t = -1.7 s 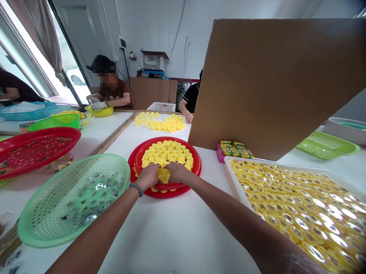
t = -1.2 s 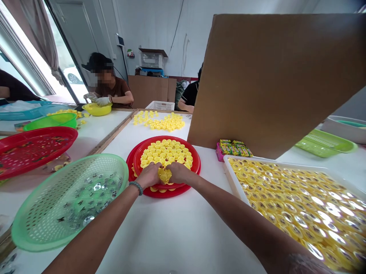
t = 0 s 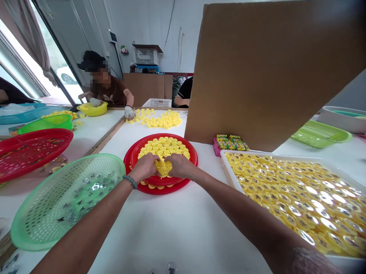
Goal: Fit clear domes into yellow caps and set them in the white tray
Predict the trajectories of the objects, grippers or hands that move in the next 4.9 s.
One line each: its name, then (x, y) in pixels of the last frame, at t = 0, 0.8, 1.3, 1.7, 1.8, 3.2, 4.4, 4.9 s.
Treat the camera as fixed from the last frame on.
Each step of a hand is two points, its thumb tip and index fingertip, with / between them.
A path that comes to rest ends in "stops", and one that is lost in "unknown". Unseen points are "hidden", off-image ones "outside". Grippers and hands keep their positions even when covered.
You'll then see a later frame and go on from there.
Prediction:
bunch of yellow caps: (163, 167) (183, 212) (183, 210) stops
yellow cap: hidden hidden hidden hidden (197, 233) (197, 233) (195, 237) (199, 242)
clear dome: hidden (171, 273) (171, 273) (171, 273) (171, 273) (206, 250) (195, 235) (199, 240)
small white applicator stick: hidden hidden hidden (163, 251) (163, 254) (204, 245) (190, 229) (192, 231)
left hand: (160, 173)/(160, 161) (179, 223)/(178, 198) (174, 217)/(176, 204) (168, 251)/(167, 244) (165, 257)/(164, 248) (206, 251)/(204, 247) (193, 236)/(192, 225) (200, 238)/(193, 231)
right hand: (170, 174)/(164, 161) (194, 226)/(186, 199) (199, 227)/(193, 215) (194, 268)/(187, 256) outside/(178, 273) (212, 261)/(205, 240) (200, 240)/(201, 237) (201, 239)/(204, 243)

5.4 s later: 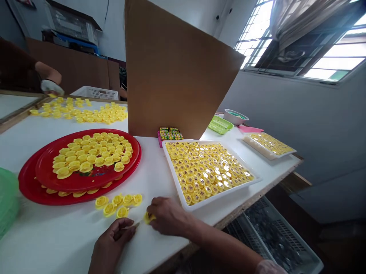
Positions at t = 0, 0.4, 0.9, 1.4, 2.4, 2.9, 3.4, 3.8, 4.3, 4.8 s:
yellow cap: (149, 218) (196, 150) hidden hidden hidden hidden hidden hidden hidden hidden
yellow cap: (122, 212) (122, 212) (122, 212) (122, 212) (122, 212) (122, 212) (122, 212) (122, 212) (125, 216) (131, 222)
clear dome: (149, 216) (196, 150) hidden hidden hidden hidden hidden hidden hidden hidden
clear dome: outside outside outside outside (129, 234) (128, 239) (130, 234) (132, 236) (142, 223) (135, 222)
small white applicator stick: (135, 225) (128, 222) (121, 225) (101, 227) (126, 231) (117, 231) (123, 230) (119, 229) (121, 220) (122, 213)
left hand: (135, 227)/(131, 223) (129, 221)/(126, 221) (126, 222)/(123, 222) (107, 224)/(107, 224) (126, 229)/(128, 228) (126, 235)/(122, 225) (127, 236)/(124, 227) (126, 235)/(122, 223) (124, 220)/(127, 211) (124, 214)/(129, 215)
right hand: (151, 221)/(151, 218) (194, 152)/(194, 149) (191, 153)/(189, 146) outside (132, 234)/(124, 229) (128, 245)/(123, 232) (131, 231)/(132, 226) (130, 242)/(125, 227) (138, 233)/(140, 220) (131, 231)/(135, 221)

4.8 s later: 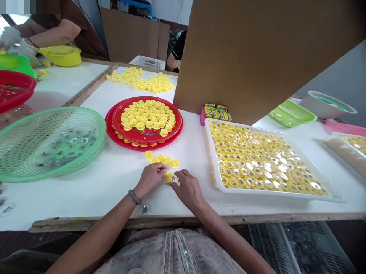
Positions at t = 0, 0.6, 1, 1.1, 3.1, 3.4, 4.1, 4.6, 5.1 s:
yellow cap: (169, 177) (170, 177) (171, 179) (171, 181) (240, 129) (242, 130) hidden hidden hidden
clear dome: (173, 178) (170, 176) (171, 178) (171, 179) (242, 128) (244, 129) hidden hidden hidden
clear dome: (145, 209) (145, 209) (145, 209) (145, 209) (145, 209) (145, 209) (145, 209) (161, 193) (167, 184)
small white applicator stick: (165, 168) (167, 172) hidden hidden hidden hidden (146, 163) (151, 173) (160, 183)
left hand: (166, 169)/(169, 171) (170, 174)/(170, 172) stops
right hand: (170, 183)/(173, 178) (172, 178)/(171, 176) (173, 181)/(170, 172) (173, 180)/(171, 176) (241, 134)/(242, 127) (247, 127)/(245, 126) (149, 213)/(144, 213) (162, 197)/(159, 198) (170, 187)/(167, 180)

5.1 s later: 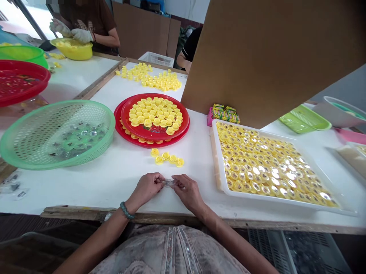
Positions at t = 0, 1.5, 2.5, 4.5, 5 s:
yellow cap: (180, 162) (180, 162) (183, 165) hidden (257, 130)
clear dome: (170, 183) (180, 179) (183, 164) hidden (257, 130)
small white applicator stick: (164, 181) (173, 170) hidden hidden hidden
left hand: (164, 184)/(165, 184) (178, 178)/(175, 167) (179, 161)/(187, 156) unknown
right hand: (174, 185)/(171, 178) (180, 183)/(178, 172) (185, 167)/(184, 166) unknown

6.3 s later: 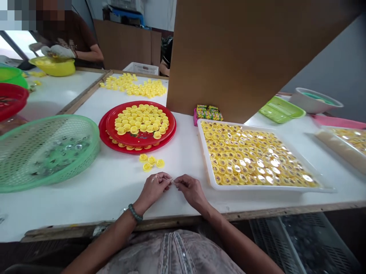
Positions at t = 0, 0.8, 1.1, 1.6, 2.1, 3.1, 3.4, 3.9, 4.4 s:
clear dome: (173, 182) (157, 191) (157, 191) (157, 191) (169, 187) (165, 177) (165, 161) (160, 162) (161, 164)
small white applicator stick: (168, 180) (148, 176) (151, 170) (157, 175) (161, 177) (158, 168) hidden hidden hidden
left hand: (172, 179)/(172, 179) (149, 176)/(152, 177) (152, 174)/(157, 169) (160, 176)/(161, 174) (164, 179)/(167, 178) (161, 171)/(162, 164) (155, 163)/(163, 154) (155, 160)/(162, 151) (155, 159)/(161, 153)
right hand: (177, 182)/(175, 183) (160, 180)/(158, 181) (164, 178)/(159, 176) (168, 177)/(166, 174) (170, 187)/(165, 186) (164, 179)/(161, 173) (163, 163)/(161, 158) (162, 162)/(160, 163) (164, 161)/(162, 165)

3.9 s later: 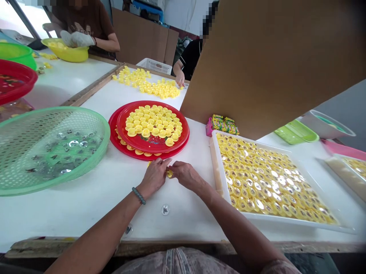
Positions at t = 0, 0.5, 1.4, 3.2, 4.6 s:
yellow cap: (169, 174) (170, 174) (256, 156) hidden hidden
clear dome: (169, 172) (170, 174) (256, 156) hidden hidden
clear dome: (165, 209) (165, 209) hidden hidden (184, 187)
left hand: (165, 171)/(173, 161) (165, 169)/(172, 163) (168, 173)/(172, 165) (158, 168)/(158, 166) (184, 187)/(184, 184)
right hand: (173, 174)/(169, 174) (175, 173)/(172, 177) (254, 158)/(253, 153) (174, 223)/(176, 220) (187, 186)/(187, 186)

